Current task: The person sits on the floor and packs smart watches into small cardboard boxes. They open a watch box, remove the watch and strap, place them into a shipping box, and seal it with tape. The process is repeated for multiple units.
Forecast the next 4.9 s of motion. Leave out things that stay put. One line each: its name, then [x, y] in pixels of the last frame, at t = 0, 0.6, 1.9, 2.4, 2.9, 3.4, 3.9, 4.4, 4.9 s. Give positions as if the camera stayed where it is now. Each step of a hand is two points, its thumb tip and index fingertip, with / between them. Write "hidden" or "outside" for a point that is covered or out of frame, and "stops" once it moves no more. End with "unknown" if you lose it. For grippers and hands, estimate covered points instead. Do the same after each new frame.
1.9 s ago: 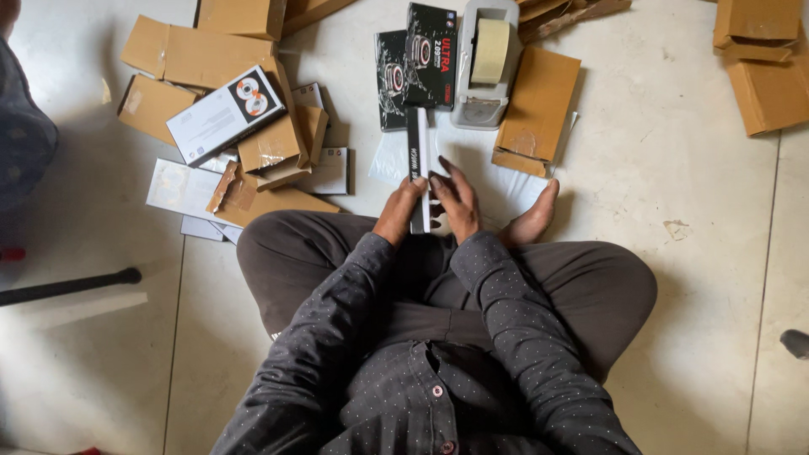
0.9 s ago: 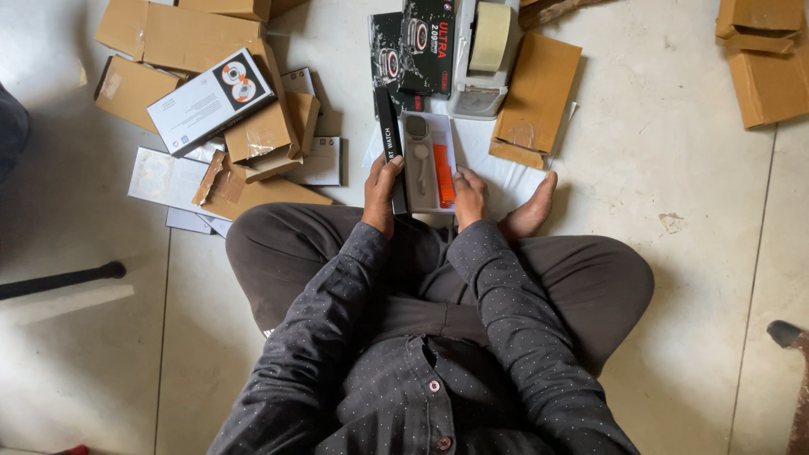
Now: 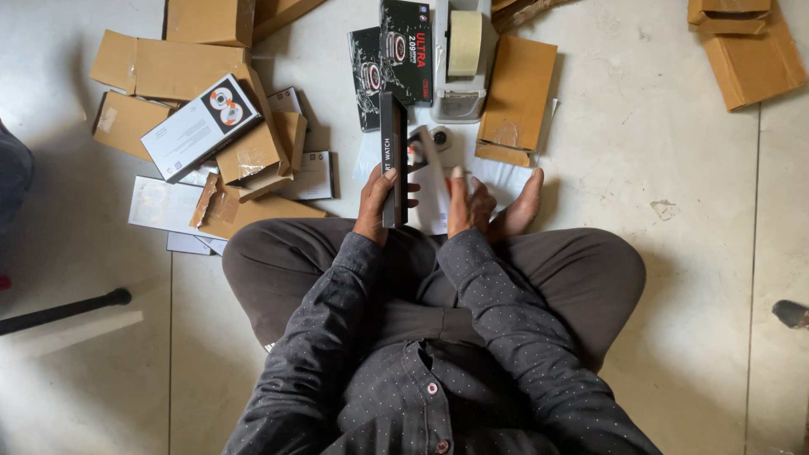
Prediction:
black smart watch box lid: [393, 158] [365, 154] [349, 166] stops
white watch box tray: [429, 177] [419, 176] [387, 174] [396, 176] [408, 178] [411, 185] stops
smart watch body: [440, 138] [440, 138] [438, 141] [436, 134] [437, 155] [434, 152] [438, 154] [441, 157] [465, 157]
white charging cable: [439, 175] [460, 174] hidden hidden hidden hidden hidden hidden hidden
left hand: [391, 173]/[400, 158] [402, 174]/[358, 153] [374, 174]/[372, 168] [382, 173]/[385, 170] [397, 176]/[403, 174] [402, 180]/[406, 179] stops
right hand: [458, 174]/[474, 179] [419, 208]/[450, 179] [435, 154]/[445, 129] [455, 132]/[434, 116] [473, 119]/[438, 139] [474, 116]/[432, 140] [475, 118]/[437, 143] [477, 126]/[441, 149] [482, 120]/[448, 150]

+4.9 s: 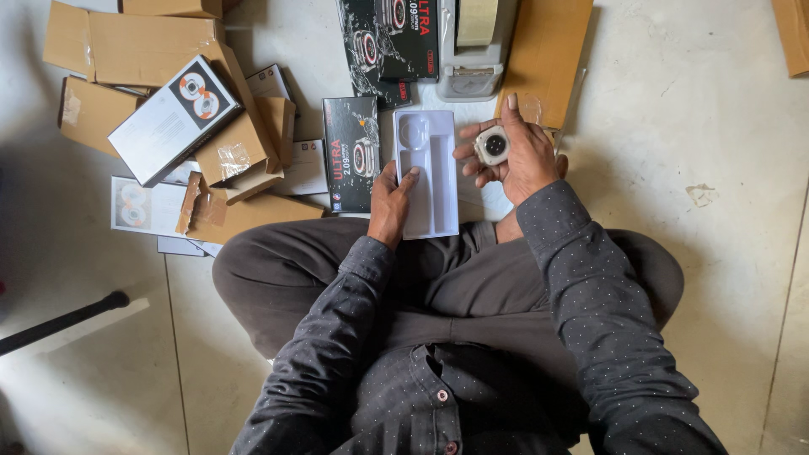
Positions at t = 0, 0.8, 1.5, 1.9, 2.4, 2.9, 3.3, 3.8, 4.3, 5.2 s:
white watch box tray: [426, 174] [427, 175] [428, 172] [430, 174] [429, 174] [429, 175] [430, 174] [451, 185] [453, 190] [371, 153]
smart watch body: [493, 145] [488, 148] [486, 127] [462, 139] [499, 138] [524, 149] [502, 151] [463, 141] [451, 143] [332, 126]
left hand: [415, 168]/[419, 166] [417, 168]/[421, 166] [418, 168]/[421, 169] [420, 170]/[423, 168] [418, 170]/[423, 166] [418, 171]/[423, 164] [419, 169]/[423, 166] [443, 183]/[446, 173] [448, 191]/[450, 179] [364, 162]/[360, 159]
right hand: [517, 97]/[471, 132] [502, 104]/[465, 125] [496, 112]/[476, 115] [472, 145]/[451, 114] [518, 95]/[492, 125] [548, 88]/[513, 151] [524, 95]/[489, 152] [467, 131]/[461, 134] [467, 137]/[472, 127] [515, 116]/[514, 112]

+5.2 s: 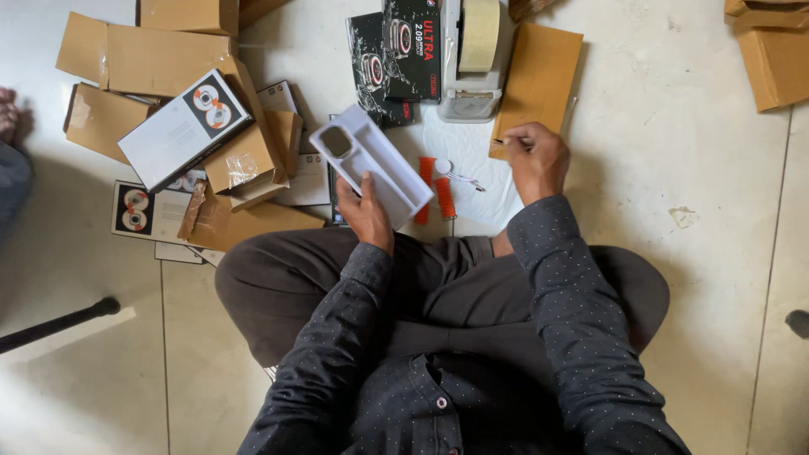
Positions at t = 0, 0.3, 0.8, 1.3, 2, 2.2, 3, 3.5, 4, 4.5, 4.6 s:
white watch box tray: [372, 168] [378, 168] [408, 171] [412, 169] [384, 172] [383, 169] [365, 86] [371, 87] [355, 74] [432, 117] [433, 116]
smart watch body: [335, 142] [342, 140] [384, 131] [388, 130] [359, 140] [361, 136] [350, 40] [351, 43] [328, 29] [423, 71] [422, 69]
white charging cable: [455, 173] [448, 170] [427, 166] [418, 178] [391, 190] [385, 175] [355, 100] [359, 97] [348, 92] [412, 133] [414, 131]
orange watch straps: [435, 193] [435, 193] [435, 193] [435, 193] [435, 193] [441, 181] [377, 154] [342, 137] [319, 96] [253, 15] [284, 31]
left hand: [365, 176]/[361, 173] [369, 175]/[362, 167] [385, 165]/[398, 169] [399, 167]/[403, 169] [379, 170]/[374, 170] [381, 172]/[375, 173] [362, 80]/[356, 78] [364, 76]/[362, 83] [348, 78]/[347, 76] [423, 118]/[422, 114] [421, 115]/[422, 113]
right hand: [509, 137]/[508, 133] [462, 182]/[468, 173] [436, 177]/[435, 172] [433, 188]/[436, 183] [466, 161]/[477, 160] [440, 192]/[461, 182] [437, 178]/[441, 177] [426, 179]/[438, 178] [440, 160]/[450, 154] [452, 124]/[460, 120] [456, 125]/[473, 123]

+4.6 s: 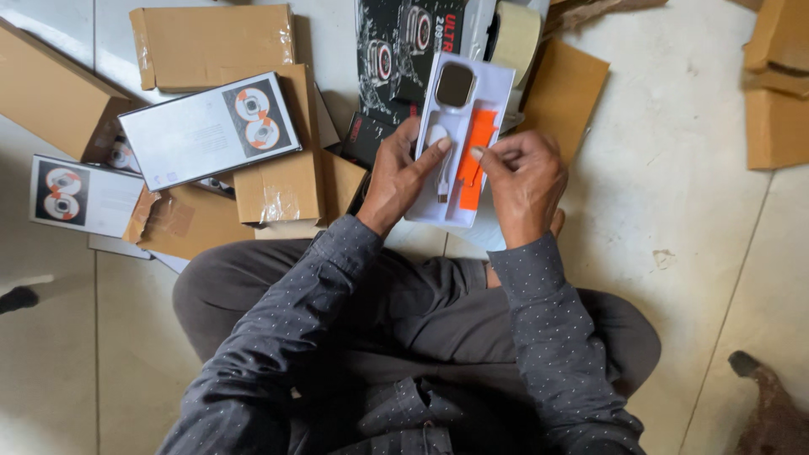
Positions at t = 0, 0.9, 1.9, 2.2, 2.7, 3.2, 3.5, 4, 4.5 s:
black smart watch box lid: [367, 149] [399, 166] [444, 222] [464, 242] stops
white watch box tray: [459, 140] [637, 118] [619, 119] [606, 131] [562, 200] [559, 220] [574, 200] [560, 187] [568, 200]
smart watch body: [455, 85] hidden [652, 61] [631, 64] [599, 137] [606, 175] [636, 179] [619, 160] [620, 171]
white charging cable: [441, 159] [588, 131] [561, 136] [555, 145] [523, 219] [523, 229] [546, 196] [529, 185] hidden
orange watch straps: [475, 159] [647, 144] [621, 155] [618, 163] [589, 246] [572, 262] [570, 241] [556, 228] [560, 247]
white paper leaflet: hidden hidden [381, 191] [381, 191] [364, 183] [390, 180] [411, 202] [416, 197] [664, 324]
left hand: [447, 139]/[445, 133] [424, 157]/[378, 76] [480, 204]/[442, 152] [422, 188]/[401, 174] [363, 185]/[333, 159] [365, 169]/[347, 154] [397, 202]/[360, 172] [385, 170]/[375, 159] [532, 203]/[523, 196]
right hand: [479, 151]/[499, 152] [652, 129]/[654, 114] [627, 146]/[630, 131] [618, 147]/[617, 134] [586, 216]/[576, 192] [577, 236]/[575, 219] [572, 224]/[578, 204] [557, 216]/[561, 191] [558, 231]/[551, 212]

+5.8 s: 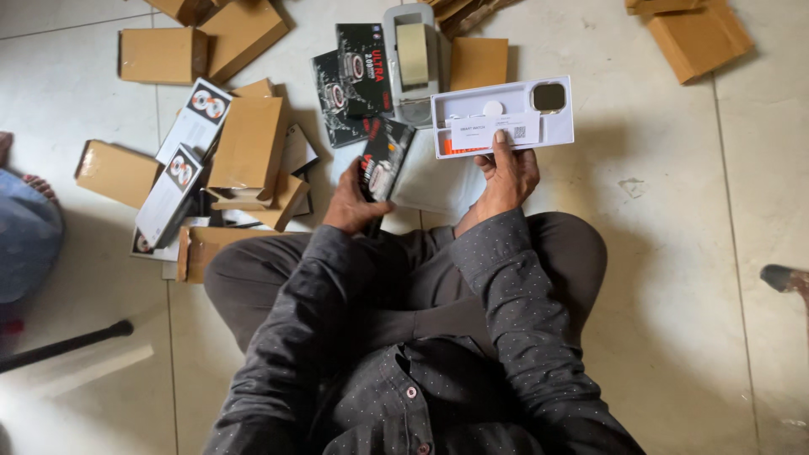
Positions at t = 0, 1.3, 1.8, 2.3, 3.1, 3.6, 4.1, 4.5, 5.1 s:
black smart watch box lid: [382, 167] [438, 154] [459, 166] [418, 172] [393, 177] stops
white watch box tray: [502, 116] [446, 164] [451, 168] [417, 178] hidden hidden hidden hidden hidden
brown cardboard shipping box: [479, 66] [479, 66] [479, 66] [479, 66] [484, 91] [500, 77] [396, 196] [405, 274] [415, 270]
left hand: [395, 206]/[358, 157] [440, 207]/[423, 131] [462, 234]/[443, 154] [387, 190]/[412, 154] [522, 144]/[492, 89] [453, 112]/[461, 89] [300, 221]/[367, 229] [335, 251]/[335, 226] [346, 278]/[305, 224]
right hand: [501, 135]/[500, 129] [466, 149]/[445, 142] [485, 145]/[446, 139] [449, 168]/[462, 162] [438, 208]/[443, 194] [455, 179]/[483, 156] [404, 234]/[414, 195] [401, 259]/[415, 199] [415, 227]/[424, 233]

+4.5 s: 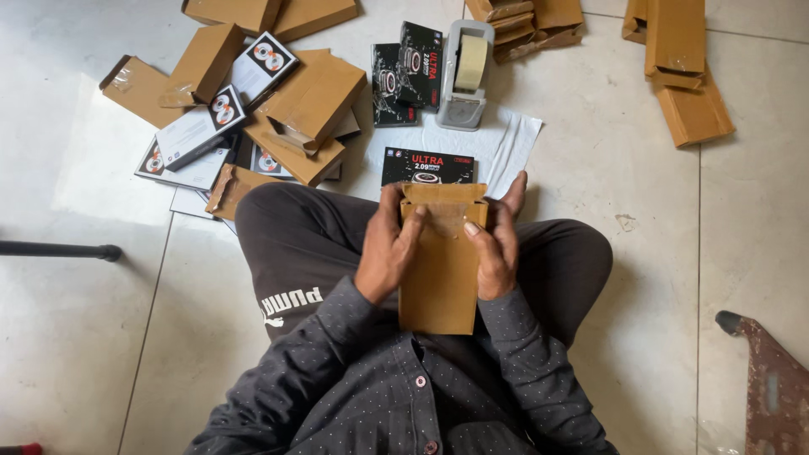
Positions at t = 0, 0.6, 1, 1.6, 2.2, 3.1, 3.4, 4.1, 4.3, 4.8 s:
black smart watch box lid: [427, 171] [427, 171] [427, 171] [427, 171] [427, 171] [430, 181] [470, 133] [523, 213] [469, 239] [472, 247]
white watch box tray: hidden hidden hidden hidden hidden hidden hidden [506, 214] [490, 224] [460, 242]
brown cardboard shipping box: [441, 260] [446, 263] [447, 271] [445, 269] [449, 263] [379, 175] [361, 174] [380, 221] [364, 244] [365, 228]
left hand: [421, 207]/[414, 190] [439, 227]/[421, 168] [439, 229]/[430, 216] [419, 218]/[422, 196] [447, 224]/[443, 221] [354, 186]/[374, 181] [336, 164]/[372, 168] [386, 170]/[409, 182] [386, 172]/[413, 188] [360, 160]/[397, 179]
right hand: [474, 228]/[492, 180] [496, 200]/[495, 210] [471, 231]/[485, 193] [466, 224]/[462, 191] [487, 193]/[473, 190] [441, 210]/[451, 169] [474, 138]/[474, 136] [541, 181]/[493, 175] [485, 216]/[459, 197] [486, 244]/[480, 204]

